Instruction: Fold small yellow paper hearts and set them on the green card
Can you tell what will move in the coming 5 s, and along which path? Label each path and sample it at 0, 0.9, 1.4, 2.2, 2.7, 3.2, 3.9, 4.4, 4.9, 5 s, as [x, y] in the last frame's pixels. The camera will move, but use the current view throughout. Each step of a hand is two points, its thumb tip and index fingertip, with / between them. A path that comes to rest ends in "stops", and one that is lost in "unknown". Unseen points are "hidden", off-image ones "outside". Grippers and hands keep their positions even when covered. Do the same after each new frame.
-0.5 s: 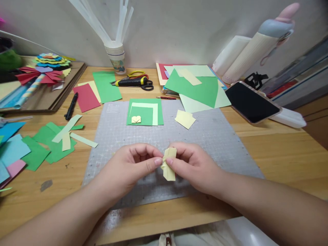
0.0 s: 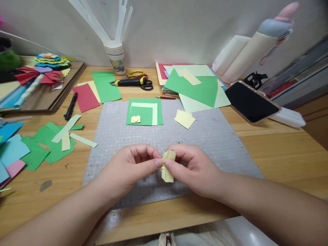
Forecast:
small folded yellow paper: [168, 166] [169, 168] [167, 169] [168, 159] [168, 162] [168, 164] [169, 159] stops
left hand: [166, 162]/[160, 165] [166, 157]/[161, 167] [164, 158]/[158, 173] [162, 159]/[158, 171] [162, 164]/[158, 173] [160, 165]/[158, 172] [164, 161]/[161, 165] [165, 165]/[161, 167] [163, 158]/[160, 169] [163, 157]/[158, 172]
right hand: [164, 162]/[177, 172] [162, 164]/[172, 173] [161, 166]/[167, 175] [161, 163]/[165, 170] [161, 169]/[171, 174] [163, 166]/[173, 176] [162, 160]/[171, 171] [163, 165]/[175, 174] [162, 165]/[167, 173] [162, 164]/[165, 173]

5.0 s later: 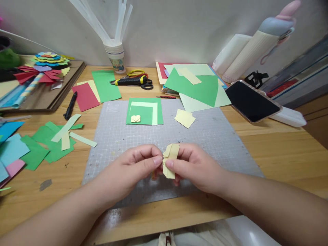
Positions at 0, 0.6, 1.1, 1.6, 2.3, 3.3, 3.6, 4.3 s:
small folded yellow paper: [170, 161] [169, 161] [166, 162] [165, 152] [156, 159] [164, 153] stops
left hand: [163, 156]/[158, 171] [166, 160]/[162, 171] [164, 159]/[156, 172] [154, 154]/[155, 159] [155, 157]/[155, 161] [157, 149]/[154, 154] [160, 152]/[157, 158] [157, 153]/[158, 153]
right hand: [162, 164]/[166, 172] [161, 165]/[166, 173] [160, 166]/[165, 172] [168, 141]/[170, 164] [163, 158]/[165, 161] [162, 153]/[165, 155] [161, 155]/[164, 156] [164, 158]/[168, 159]

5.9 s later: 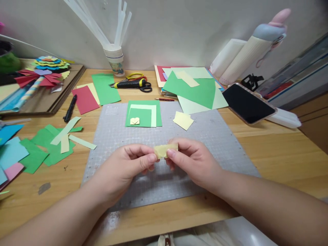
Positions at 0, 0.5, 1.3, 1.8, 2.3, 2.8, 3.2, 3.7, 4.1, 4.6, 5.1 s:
small folded yellow paper: [165, 150] [165, 152] [166, 154] [167, 157] [167, 161] [164, 156] [163, 155] stops
left hand: [159, 156]/[156, 159] [160, 156]/[153, 165] [160, 156]/[156, 164] [163, 160]/[158, 163] [160, 160]/[154, 172] [165, 161]/[160, 168] [165, 160]/[160, 167] [161, 158]/[157, 166] [162, 158]/[157, 167] [165, 163]/[160, 170] [166, 163]/[161, 167]
right hand: [166, 151]/[173, 163] [165, 154]/[175, 167] [161, 160]/[169, 166] [163, 163]/[170, 169] [163, 169]/[167, 169] [163, 166]/[168, 167] [162, 165]/[167, 166] [160, 167]/[164, 167] [160, 164]/[167, 166] [163, 170]/[169, 166] [162, 172]/[170, 168]

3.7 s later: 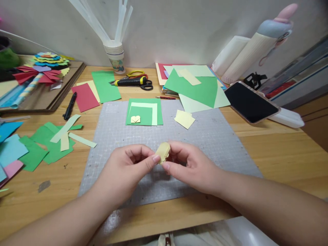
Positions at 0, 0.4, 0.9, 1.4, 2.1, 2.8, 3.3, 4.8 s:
left hand: [163, 157]/[158, 165] [164, 157]/[158, 166] [167, 162]/[161, 169] [167, 163]/[162, 166] [165, 156]/[155, 164] [165, 157]/[156, 165] [165, 161]/[155, 169] [157, 150]/[153, 156]
right hand: [162, 166]/[165, 166] [161, 163]/[169, 166] [165, 169]/[170, 165] [163, 171]/[171, 167] [161, 157]/[174, 163] [158, 161]/[168, 166] [162, 164]/[168, 166] [161, 154]/[165, 159]

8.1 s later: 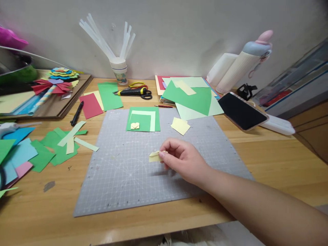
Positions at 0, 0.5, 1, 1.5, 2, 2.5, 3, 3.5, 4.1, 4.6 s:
small folded yellow paper: [157, 156] [159, 156] [159, 160] [159, 165] [160, 159] [158, 157] [161, 157] [158, 158] [154, 157] [154, 155]
right hand: [159, 154]/[162, 157] [161, 152]/[165, 156] [160, 160]/[162, 166] [158, 167]/[163, 173] [157, 156]/[163, 160] [156, 157]/[159, 160] [158, 155]/[162, 160] [158, 153]/[162, 164] [157, 158]/[163, 162] [158, 151]/[161, 158]

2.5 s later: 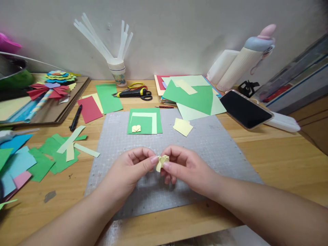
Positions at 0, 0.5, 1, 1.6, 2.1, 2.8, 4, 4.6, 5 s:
left hand: [162, 156]/[157, 164] [162, 162]/[158, 162] [163, 164]/[156, 164] [166, 165]/[161, 159] [162, 158]/[156, 163] [166, 161]/[157, 165] [165, 161]/[156, 167] [168, 162]/[159, 166] [165, 165]/[159, 172]
right hand: [161, 163]/[163, 166] [162, 161]/[167, 166] [163, 160]/[167, 170] [162, 164]/[168, 168] [162, 157]/[165, 163] [161, 155]/[163, 162] [162, 157]/[165, 163] [162, 161]/[166, 168] [162, 164]/[165, 171]

